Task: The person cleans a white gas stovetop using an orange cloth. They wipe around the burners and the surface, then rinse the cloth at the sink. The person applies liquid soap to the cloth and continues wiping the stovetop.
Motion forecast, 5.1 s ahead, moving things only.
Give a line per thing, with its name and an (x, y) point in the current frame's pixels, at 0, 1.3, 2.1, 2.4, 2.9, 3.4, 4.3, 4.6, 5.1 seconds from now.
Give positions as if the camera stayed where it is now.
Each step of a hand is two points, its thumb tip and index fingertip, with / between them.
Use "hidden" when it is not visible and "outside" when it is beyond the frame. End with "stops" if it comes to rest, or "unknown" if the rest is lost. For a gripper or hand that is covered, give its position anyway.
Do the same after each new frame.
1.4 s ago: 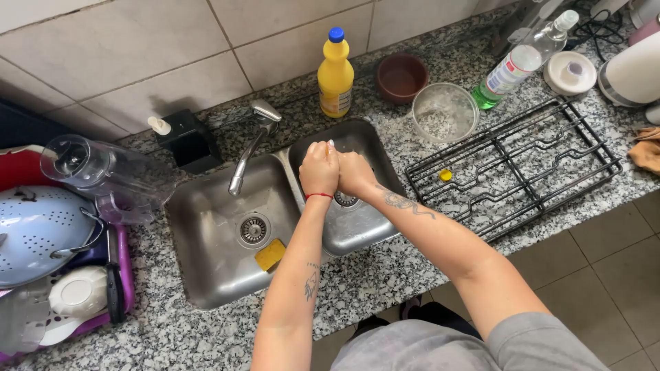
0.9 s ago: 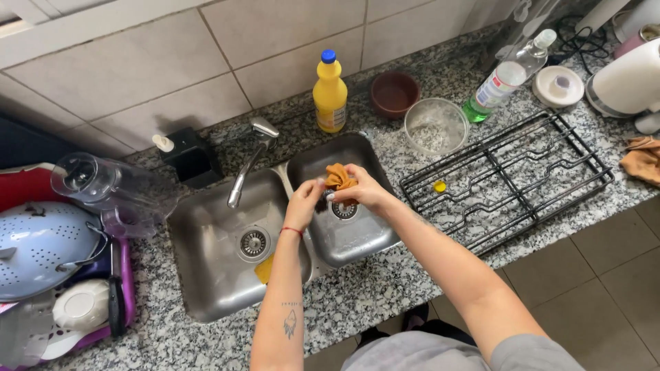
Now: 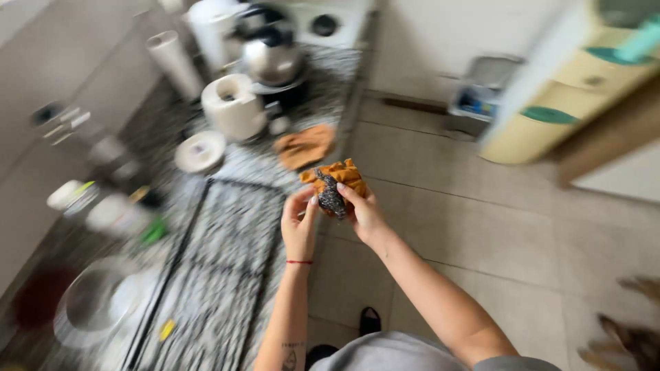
orange cloth with steel scourer: (333, 185) (371, 19) (295, 3) (289, 2) outside (293, 36) (287, 19) (235, 22) (246, 22)
left hand: (315, 197)/(313, 188) (360, 13)/(354, 24) (330, 59)/(331, 63) (323, 61)/(327, 65) (319, 60)/(328, 63) (322, 59)/(328, 59) (319, 52)/(328, 51) (321, 57)/(331, 56) (324, 56)/(333, 55)
right hand: (334, 181)/(340, 178) (369, 14)/(370, 11) (305, 6)/(300, 9) (301, 1)/(296, 8) outside/(295, 4) (303, 33)/(306, 35) (293, 23)/(284, 26) (237, 22)/(234, 26) (251, 19)/(246, 24)

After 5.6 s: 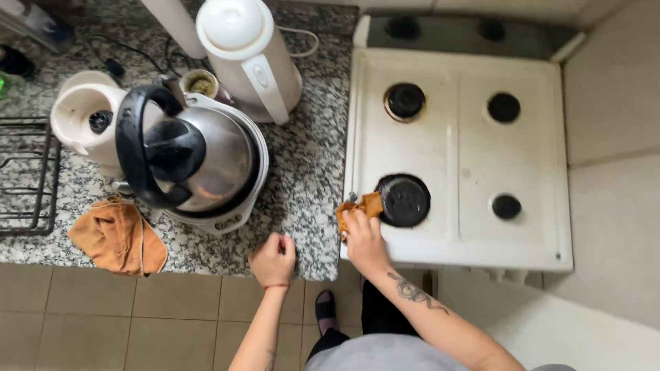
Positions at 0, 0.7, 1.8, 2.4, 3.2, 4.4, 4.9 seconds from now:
orange cloth with steel scourer: (358, 210) (410, 235) (369, 160) (362, 194) (397, 150) (390, 231) (364, 196)
right hand: (349, 232)/(345, 216) (404, 251)/(402, 245) (358, 177)/(352, 164) (368, 218)/(351, 210) (406, 176)/(391, 171) (372, 237)/(374, 225) (356, 201)/(357, 190)

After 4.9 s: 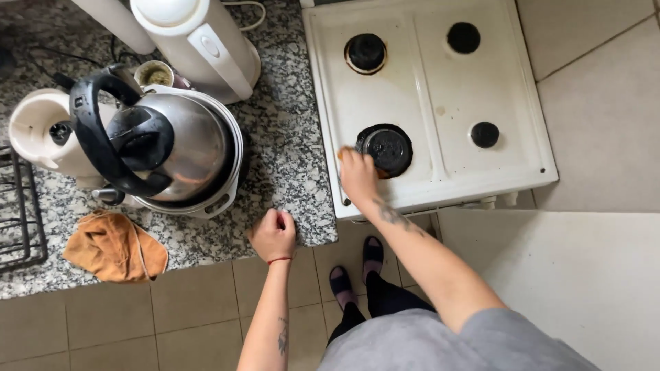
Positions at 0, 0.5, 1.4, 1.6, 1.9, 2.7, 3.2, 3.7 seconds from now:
orange cloth with steel scourer: (348, 156) (438, 174) (449, 159) (427, 80) (419, 30) (408, 24) (401, 60) (334, 3)
right hand: (341, 162)/(340, 151) (421, 192)/(417, 192) (441, 179)/(433, 174) (420, 99)/(410, 97) (410, 53)/(400, 40) (401, 51)/(390, 43) (391, 83)/(376, 79) (327, 27)/(314, 14)

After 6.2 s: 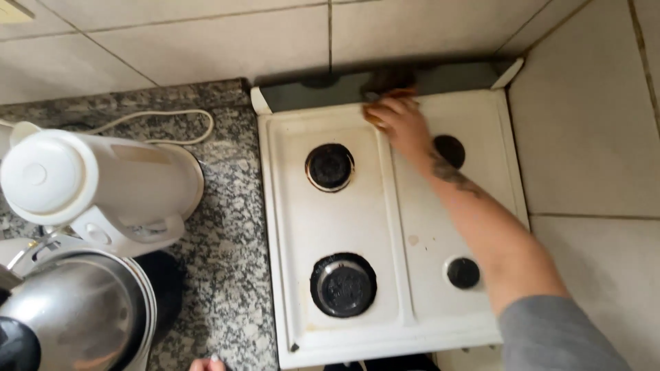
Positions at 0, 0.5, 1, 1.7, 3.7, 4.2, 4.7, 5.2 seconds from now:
orange cloth with steel scourer: (384, 105) (393, 163) (370, 161) (383, 153) (513, 143) (499, 198) (500, 118) (383, 91)
medium black burner cap: (449, 151) (449, 151) (449, 151) (449, 151) (449, 151) (468, 114) (466, 111) (384, 137)
right hand: (370, 120)/(367, 110) (393, 184)/(374, 178) (376, 187)/(350, 180) (382, 185)/(361, 158) (484, 170)/(483, 151) (487, 221)/(486, 198) (493, 154)/(482, 128) (388, 115)/(379, 108)

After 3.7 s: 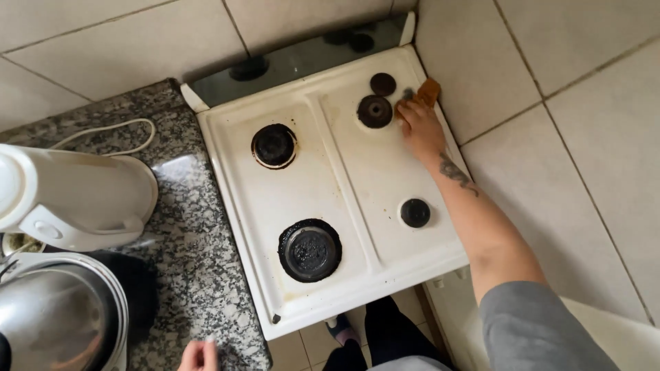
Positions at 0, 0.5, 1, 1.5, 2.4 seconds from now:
orange cloth with steel scourer: (421, 97) (423, 147) (409, 81) (299, 79) (400, 45)
medium black burner cap: (383, 85) (382, 80) (381, 78) (301, 102) (375, 104)
right hand: (404, 126)/(399, 110) (418, 170)/(411, 149) (413, 113)/(397, 94) (310, 98)/(300, 94) (400, 61)/(396, 47)

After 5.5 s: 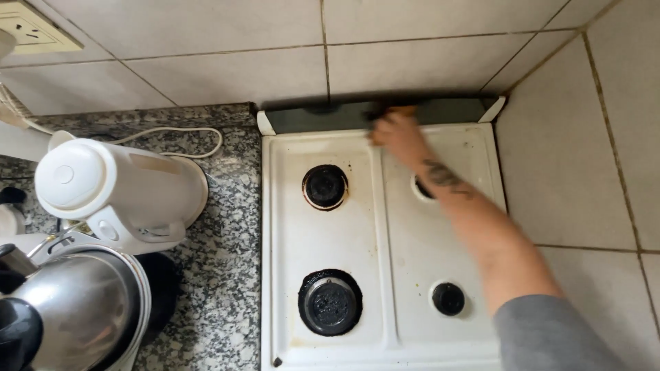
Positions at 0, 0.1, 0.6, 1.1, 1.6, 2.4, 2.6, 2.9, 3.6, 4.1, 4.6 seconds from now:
orange cloth with steel scourer: (389, 122) (353, 137) (488, 214) outside outside (478, 290) (402, 251) (492, 305) (406, 304) (402, 226) outside
right hand: (381, 139)/(376, 135) (361, 152)/(346, 139) (481, 244)/(469, 222) outside outside (470, 303)/(458, 293) (412, 274)/(403, 277) (467, 324)/(463, 306) (396, 325)/(388, 297) (386, 246)/(383, 226) outside/(424, 369)

